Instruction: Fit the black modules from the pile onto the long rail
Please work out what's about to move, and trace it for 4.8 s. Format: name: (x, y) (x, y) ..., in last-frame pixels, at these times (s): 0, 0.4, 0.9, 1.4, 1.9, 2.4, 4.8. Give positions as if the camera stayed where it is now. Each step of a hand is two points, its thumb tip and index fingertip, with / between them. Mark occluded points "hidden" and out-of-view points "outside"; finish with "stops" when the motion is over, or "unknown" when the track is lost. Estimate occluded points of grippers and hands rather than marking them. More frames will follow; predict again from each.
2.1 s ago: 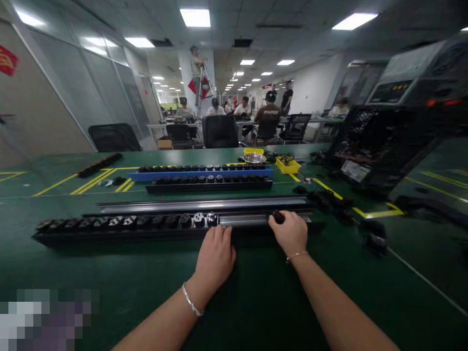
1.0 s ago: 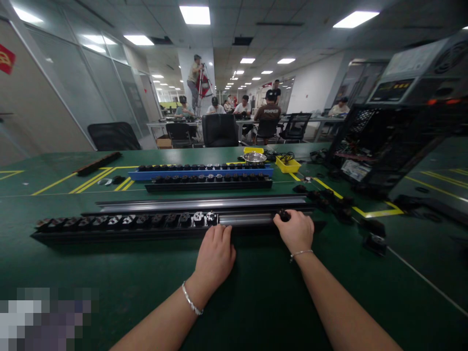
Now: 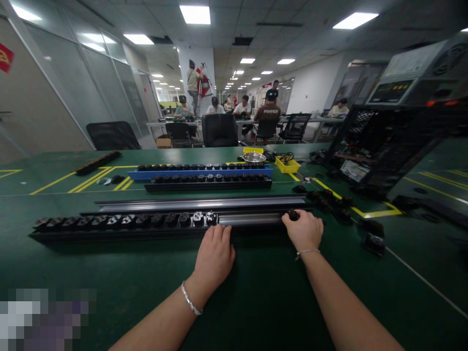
black socket module: (293, 215) (296, 215) (300, 215) (306, 215) (314, 215) (316, 215) hidden
right hand: (287, 214)/(292, 214) (289, 214)/(295, 213) (294, 214)/(300, 213) (300, 214)/(305, 212) (306, 214)/(312, 212) (308, 213)/(314, 211) unknown

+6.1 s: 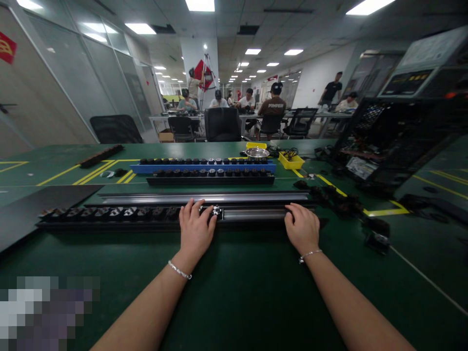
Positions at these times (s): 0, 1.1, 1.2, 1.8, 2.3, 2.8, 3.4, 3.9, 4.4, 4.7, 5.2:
black socket module: (216, 212) (225, 212) (226, 212) (230, 212) (232, 211) (236, 213) (241, 213) (245, 212) (249, 212) (250, 211) (253, 212)
left hand: (214, 216)/(212, 207) (225, 225)/(223, 213) (225, 226)/(223, 213) (225, 229)/(227, 214) (225, 229)/(228, 214) (223, 231)/(230, 215) (224, 232)/(231, 215) (224, 232)/(231, 215) (224, 232)/(231, 217) stops
right hand: (289, 214)/(286, 207) (289, 214)/(286, 207) (289, 214)/(286, 207) (290, 214)/(285, 207) (282, 215)/(279, 206) (231, 216)/(236, 208) (239, 214)/(240, 208) (243, 214)/(245, 208) (248, 214)/(250, 209) stops

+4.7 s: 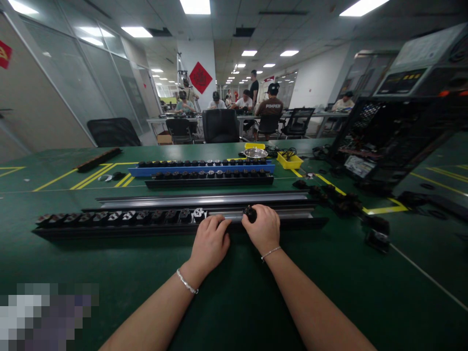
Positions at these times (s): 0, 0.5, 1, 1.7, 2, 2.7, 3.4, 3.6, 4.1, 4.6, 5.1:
black socket module: (250, 213) (253, 213) (262, 213) (269, 212) (271, 211) (277, 211) (284, 212) (287, 212) (291, 211) (296, 210) (302, 211)
right hand: (248, 215)/(250, 210) (250, 214)/(253, 210) (259, 214)/(262, 209) (266, 213)/(268, 209) (269, 213)/(271, 208) (273, 213)/(277, 209) (280, 212)/(284, 208) (282, 213)/(286, 208) (287, 212)/(291, 207) (293, 212)/(296, 207) (299, 211)/(302, 207)

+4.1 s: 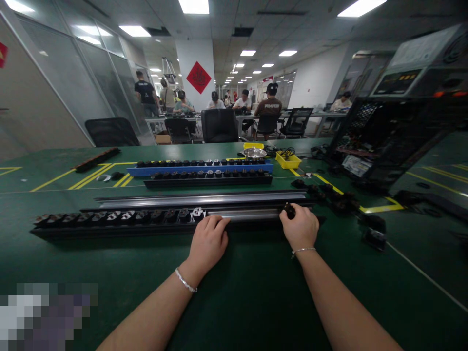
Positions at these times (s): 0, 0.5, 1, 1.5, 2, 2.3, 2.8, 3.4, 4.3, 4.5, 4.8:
black socket module: (290, 210) (294, 209) (300, 209) (306, 209) (311, 209) (314, 209) (320, 209) (325, 209) (339, 213) (333, 211) (333, 207)
right hand: (285, 211)/(289, 206) (291, 211)/(295, 206) (297, 210)/(300, 205) (303, 210)/(306, 205) (307, 210)/(311, 204) (309, 210)/(314, 203) (314, 209)/(320, 204) (319, 209)/(325, 203) (332, 213)/(337, 209) (327, 213)/(331, 208) (326, 209)/(331, 203)

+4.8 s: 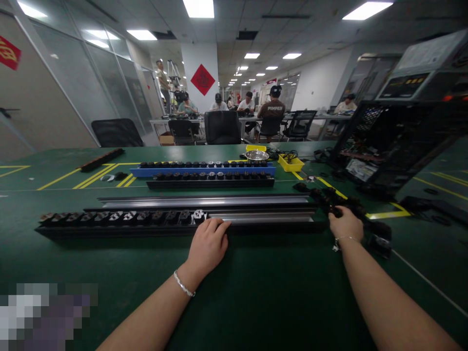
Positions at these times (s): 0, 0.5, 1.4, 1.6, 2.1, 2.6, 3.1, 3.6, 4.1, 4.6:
black socket module: (198, 214) (198, 214) (203, 215) (205, 215) (208, 215) (212, 215) (214, 214) (218, 215) (224, 216) (227, 216)
left hand: (224, 234)/(231, 222) (221, 229)/(226, 218) (199, 219)/(202, 209) (201, 219)/(204, 209) (205, 219)/(207, 209) (208, 221)/(209, 209) (211, 221)/(210, 209) (214, 222)/(215, 211) (214, 223)/(218, 213) (219, 229)/(220, 214)
right hand: (330, 214)/(334, 208) (334, 208)/(338, 203) (294, 216)/(289, 209) (294, 216)/(289, 209) (294, 216)/(289, 209) (294, 216)/(289, 209) (294, 216)/(289, 209) (266, 220)/(262, 212) (222, 221)/(227, 214) (226, 217)/(229, 214)

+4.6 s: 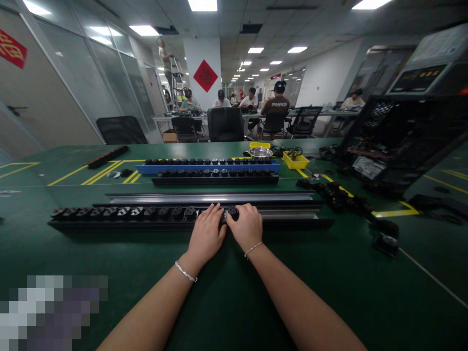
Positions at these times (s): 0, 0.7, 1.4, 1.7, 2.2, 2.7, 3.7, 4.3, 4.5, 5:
black socket module: (232, 213) (239, 213) (248, 212) (252, 212) (262, 212) (268, 212) (278, 213) (281, 212) (283, 213) (286, 213)
left hand: (224, 225)/(225, 211) (225, 226)/(226, 211) (228, 225)/(226, 209) (228, 226)/(225, 209) (229, 225)/(226, 209) (228, 226)/(225, 209) (229, 226)/(226, 209) (227, 226)/(226, 221) stops
right hand: (231, 213)/(234, 211) (238, 213)/(241, 211) (247, 212)/(249, 212) (250, 213)/(253, 212) (260, 212)/(262, 211) (265, 213)/(267, 211) (274, 213)/(278, 209) (277, 212)/(279, 209) (279, 213)/(281, 209) (283, 213)/(285, 209)

